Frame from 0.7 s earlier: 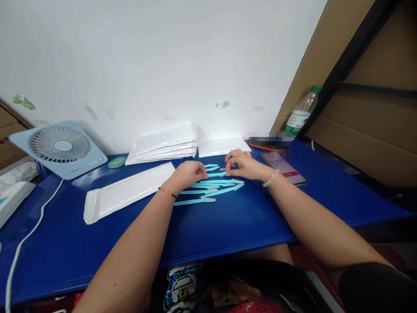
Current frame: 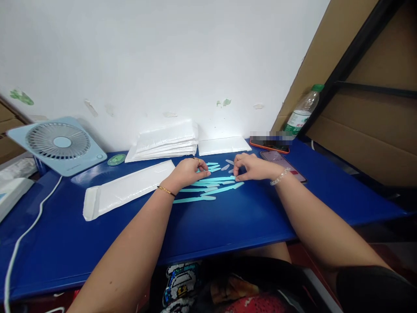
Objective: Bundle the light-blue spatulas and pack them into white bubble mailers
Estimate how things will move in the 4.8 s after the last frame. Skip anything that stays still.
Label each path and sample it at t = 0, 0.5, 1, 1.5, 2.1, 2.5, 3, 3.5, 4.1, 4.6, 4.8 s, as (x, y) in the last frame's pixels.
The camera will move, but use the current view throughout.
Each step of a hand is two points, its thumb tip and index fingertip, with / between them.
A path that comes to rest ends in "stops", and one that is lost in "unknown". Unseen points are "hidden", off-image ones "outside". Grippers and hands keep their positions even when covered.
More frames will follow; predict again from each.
bunch of light-blue spatulas: (208, 183) (209, 182) (208, 184) (206, 179) (205, 177) (206, 179) (206, 174) (211, 177) (204, 174) stops
left hand: (210, 174)/(207, 173) (201, 170)/(200, 174) (209, 180)/(206, 178) (200, 175)/(198, 171) (199, 174)/(197, 175) (197, 194)/(194, 191) (198, 175)/(195, 173) (214, 184)/(210, 184) (191, 202)/(191, 195) (197, 184)/(195, 183) (196, 174)/(197, 171)
right hand: (235, 181)/(237, 179) (228, 169)/(230, 169) (226, 183)/(228, 180) (229, 166)/(230, 165) (222, 169)/(225, 172) (226, 167)/(228, 170) (226, 166)/(229, 169) (229, 184)/(233, 182) (228, 166)/(230, 169) (223, 172)/(221, 170) (233, 158)/(231, 156)

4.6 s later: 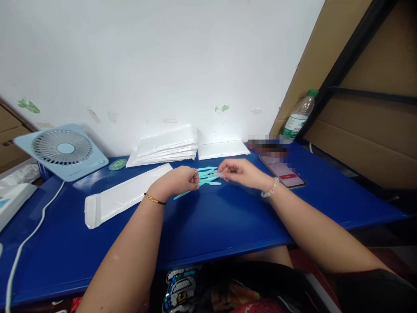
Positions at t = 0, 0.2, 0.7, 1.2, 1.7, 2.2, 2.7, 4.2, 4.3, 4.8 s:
left hand: (197, 188)/(195, 187) (196, 178)/(196, 175) (199, 165)/(201, 165) (204, 170)/(206, 173) (211, 187)/(211, 185) (208, 181)/(209, 181) (208, 170)/(207, 174) (206, 182)/(203, 183) (205, 179)/(202, 182) (206, 176)/(206, 181)
right hand: (222, 176)/(220, 174) (232, 162)/(230, 160) (235, 154)/(233, 154) (231, 156)/(231, 161) (226, 165)/(227, 169) (226, 175)/(225, 176) (228, 161)/(226, 163) (237, 178)/(236, 178) (234, 178)/(234, 178) (226, 179)/(224, 179)

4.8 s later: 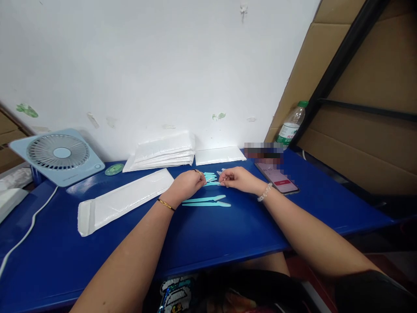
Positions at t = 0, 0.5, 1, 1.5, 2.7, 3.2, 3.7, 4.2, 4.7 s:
bunch of light-blue spatulas: (209, 184) (205, 189) (205, 188) (207, 187) (205, 193) stops
left hand: (203, 182)/(203, 187) (199, 184)/(197, 179) (197, 176)/(196, 181) (201, 177)/(198, 183) (195, 182)/(196, 186) (193, 183)/(197, 185) (195, 183)/(198, 183) (194, 182)/(198, 182) (201, 184)/(204, 185)
right hand: (222, 185)/(220, 185) (234, 176)/(233, 176) (229, 180)/(228, 179) (224, 177)/(224, 178) (226, 174)/(220, 174) (226, 175)/(221, 176) (224, 168)/(220, 167) (221, 173)/(221, 175) (217, 180)/(215, 181)

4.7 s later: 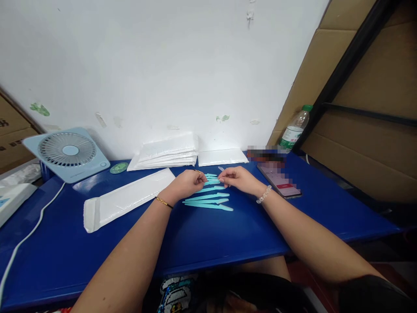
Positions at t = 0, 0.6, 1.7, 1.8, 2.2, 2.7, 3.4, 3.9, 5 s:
left hand: (204, 184)/(206, 185) (201, 182)/(201, 184) (201, 174)/(198, 179) (200, 174)/(198, 179) (200, 174)/(198, 179) (207, 179)/(203, 184) (199, 180)/(198, 180) (201, 175)/(199, 178) (208, 179)/(206, 182)
right hand: (220, 181)/(218, 182) (231, 173)/(231, 173) (229, 171)/(228, 168) (230, 171)/(229, 168) (229, 169)/(229, 166) (226, 178)/(223, 176) (231, 174)/(230, 176) (228, 166)/(229, 169) (222, 171)/(223, 174)

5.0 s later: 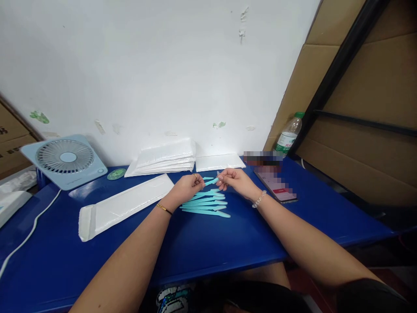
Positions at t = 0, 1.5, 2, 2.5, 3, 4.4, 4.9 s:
bunch of light-blue spatulas: (205, 202) (205, 203) (206, 202) (205, 202) (205, 200) (250, 194) (243, 192)
white bubble mailer: (126, 205) (126, 205) (126, 205) (126, 205) (126, 205) (126, 205) (138, 209)
left hand: (205, 185)/(203, 187) (203, 187)/(201, 190) (194, 182)/(192, 184) (194, 183)/(192, 183) (198, 185)/(195, 180) (202, 220)/(198, 194) (148, 200)/(142, 196)
right hand: (219, 177)/(220, 180) (218, 184)/(217, 184) (222, 177)/(216, 177) (215, 178)/(213, 176) (209, 183)/(206, 178) (237, 187)/(234, 194) (229, 195)/(227, 193)

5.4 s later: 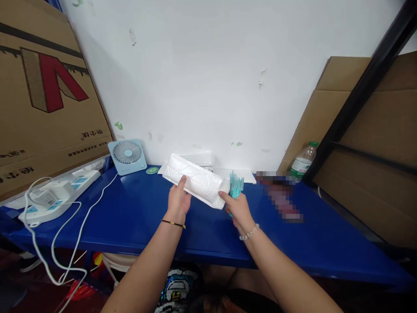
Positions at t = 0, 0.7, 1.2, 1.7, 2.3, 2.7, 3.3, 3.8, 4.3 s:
bunch of light-blue spatulas: (235, 191) (278, 169) (269, 151) hidden hidden hidden hidden hidden hidden
white bubble mailer: (197, 181) (214, 190) (228, 179) (218, 182) (211, 194) (191, 144) (191, 154) stops
white bubble mailer: (242, 176) (242, 176) (242, 176) (242, 176) (242, 176) (242, 176) (232, 180) (204, 195) (209, 185)
left hand: (182, 177)/(181, 176) (213, 200)/(220, 185) (228, 193)/(224, 174) (227, 187)/(220, 169) (211, 188)/(218, 183) (153, 171)/(152, 165) (169, 169)/(166, 166) (203, 185)/(188, 182) (207, 164)/(188, 152)
right hand: (220, 192)/(219, 196) (265, 163)/(263, 173) (253, 148)/(248, 156) (226, 148)/(224, 145) (215, 173)/(220, 177) (213, 133)/(212, 144) (232, 188)/(233, 182) (218, 201)/(211, 197) (227, 219)/(222, 185)

